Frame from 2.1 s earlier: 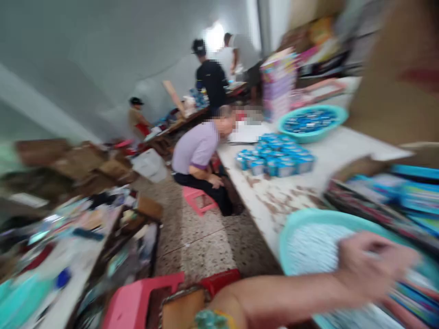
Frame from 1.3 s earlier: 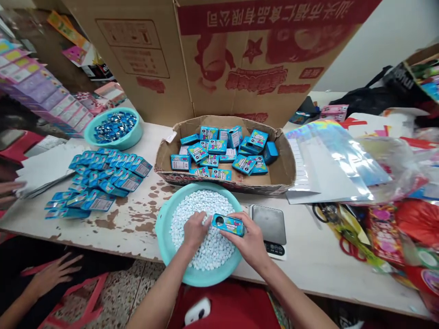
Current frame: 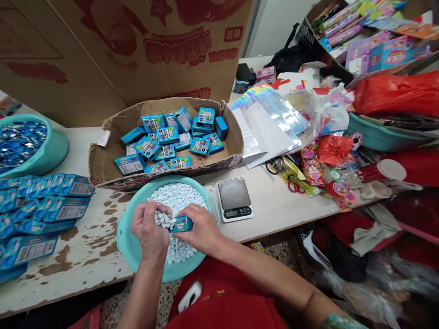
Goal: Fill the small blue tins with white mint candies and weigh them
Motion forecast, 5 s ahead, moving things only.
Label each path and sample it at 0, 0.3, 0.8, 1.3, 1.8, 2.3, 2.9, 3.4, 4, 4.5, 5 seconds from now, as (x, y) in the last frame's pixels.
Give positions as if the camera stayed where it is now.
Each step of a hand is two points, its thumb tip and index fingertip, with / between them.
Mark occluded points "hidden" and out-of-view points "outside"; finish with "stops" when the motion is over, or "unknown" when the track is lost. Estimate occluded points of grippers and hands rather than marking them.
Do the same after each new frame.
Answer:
small blue mint tin: (180, 224) (182, 221) (180, 222) (198, 222) (240, 188) stops
small blue mint tin: (200, 145) (200, 145) (200, 145) (200, 145) (202, 145) (227, 199) (203, 232) (182, 232) (181, 228) stops
left hand: (154, 202)/(158, 211) (149, 202)/(158, 211) (142, 206)/(154, 221) (149, 213)/(154, 220) (208, 151)/(197, 133) (224, 188)/(226, 170) (185, 207)/(183, 207) (152, 212)/(155, 215) (149, 204)/(154, 214) (150, 202)/(156, 205) (158, 202)/(163, 208)
right hand: (174, 234)/(177, 218) (174, 232)/(176, 217) (169, 236)/(173, 221) (189, 235)/(195, 216) (240, 188)/(245, 180) (227, 213)/(233, 170) (197, 242)/(203, 226) (176, 239)/(175, 227) (173, 236)/(174, 223) (175, 232)/(175, 220) (175, 232)/(175, 221)

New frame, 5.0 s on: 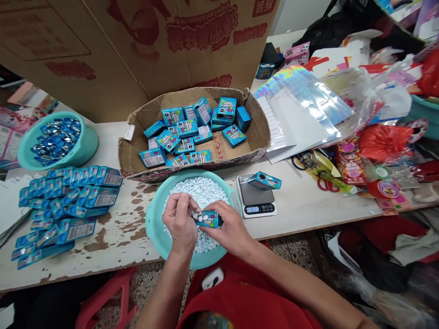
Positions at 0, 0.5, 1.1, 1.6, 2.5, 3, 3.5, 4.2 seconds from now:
small blue mint tin: (208, 219) (229, 223) (216, 218) (208, 224) (220, 232) (285, 235) (351, 212) (348, 203)
left hand: (189, 196)/(194, 202) (206, 192)/(202, 188) (187, 201)/(190, 205) (179, 198)/(185, 200) unknown
right hand: (203, 226)/(204, 215) (220, 232)/(224, 214) (212, 225)/(213, 214) (204, 227)/(205, 214) (208, 238)/(213, 218) (260, 241)/(264, 220) (334, 218)/(335, 208) (334, 207)/(335, 199)

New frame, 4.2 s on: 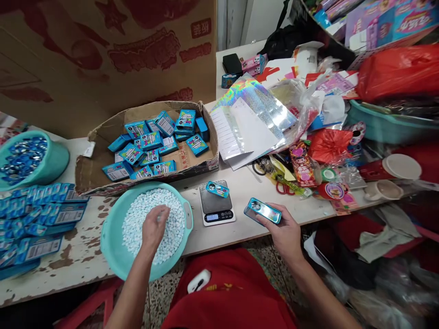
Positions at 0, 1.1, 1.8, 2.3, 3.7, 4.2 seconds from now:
small blue mint tin: (217, 189) hidden (75, 241) stops
small blue mint tin: (263, 212) (220, 207) (163, 226) (172, 219) (145, 238) (162, 227)
right hand: (260, 215)/(266, 206) (210, 214)/(220, 202) (143, 239)/(151, 223) (152, 229)/(162, 214) (128, 252)/(128, 237) (146, 241)/(152, 224)

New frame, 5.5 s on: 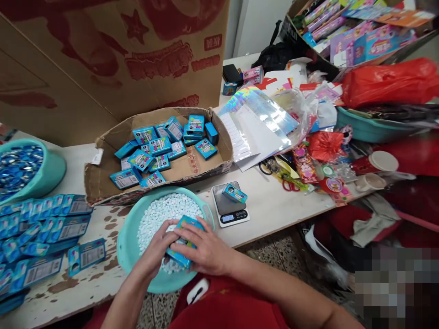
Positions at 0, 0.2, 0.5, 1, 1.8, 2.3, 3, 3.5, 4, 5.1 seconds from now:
small blue mint tin: (185, 240) (189, 251) (201, 238) (186, 237) (177, 236) (184, 236) (185, 233) (195, 232) (185, 237) (183, 243)
left hand: (181, 231)/(183, 221) (163, 228)/(165, 225) (178, 217)/(173, 216) (143, 234)/(149, 237) (136, 227)/(141, 234) (143, 224)/(149, 229) (157, 218)/(161, 221) (191, 215)/(189, 214) (145, 228)/(151, 232) (142, 231)/(148, 238)
right hand: (186, 263)/(175, 245) (191, 259)/(186, 240) (197, 253)/(201, 234) (175, 251)/(175, 239) (166, 254)/(166, 239) (171, 249)/(170, 235) (174, 245)/(176, 230) (189, 243)/(191, 227) (175, 249)/(174, 236) (171, 255)/(168, 243)

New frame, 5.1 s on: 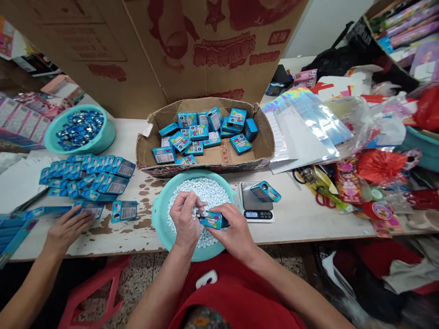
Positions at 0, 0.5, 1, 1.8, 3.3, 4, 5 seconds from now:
small blue mint tin: (212, 220) (213, 221) (216, 220) (284, 229) (314, 219) (315, 223) (307, 221)
left hand: (195, 193)/(197, 201) (196, 196)/(198, 205) (202, 196)/(203, 205) (206, 201)/(208, 201) (236, 194)/(235, 194) (267, 185)/(271, 179) (216, 204)/(212, 207)
right hand: (209, 223)/(210, 211) (209, 225)/(210, 214) (213, 227)/(214, 214) (285, 237)/(289, 224) (315, 220)/(319, 215) (316, 225)/(320, 219) (309, 222)/(312, 217)

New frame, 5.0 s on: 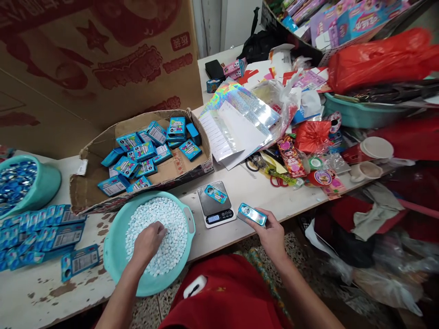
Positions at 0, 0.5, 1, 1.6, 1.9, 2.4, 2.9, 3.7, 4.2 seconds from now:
small blue mint tin: (215, 194) (215, 194) (220, 194) (88, 261) (91, 259) stops
small blue mint tin: (252, 216) (256, 218) (246, 213) (212, 200) (212, 200) (212, 200) (210, 194) (155, 239) (156, 242)
left hand: (165, 228)/(163, 233) (200, 194)/(202, 193) (209, 197)/(214, 190) (91, 258)/(75, 267) (104, 247)/(90, 243) (173, 223)/(171, 226) (157, 227)/(154, 217) (114, 237)/(123, 244) (110, 232)/(121, 242)
right hand: (249, 219)/(255, 211) (254, 222)/(259, 213) (241, 217)/(247, 207) (225, 204)/(230, 192) (243, 207)/(243, 201) (232, 204)/(231, 199) (206, 202)/(212, 190) (154, 248)/(151, 235) (154, 249)/(150, 239)

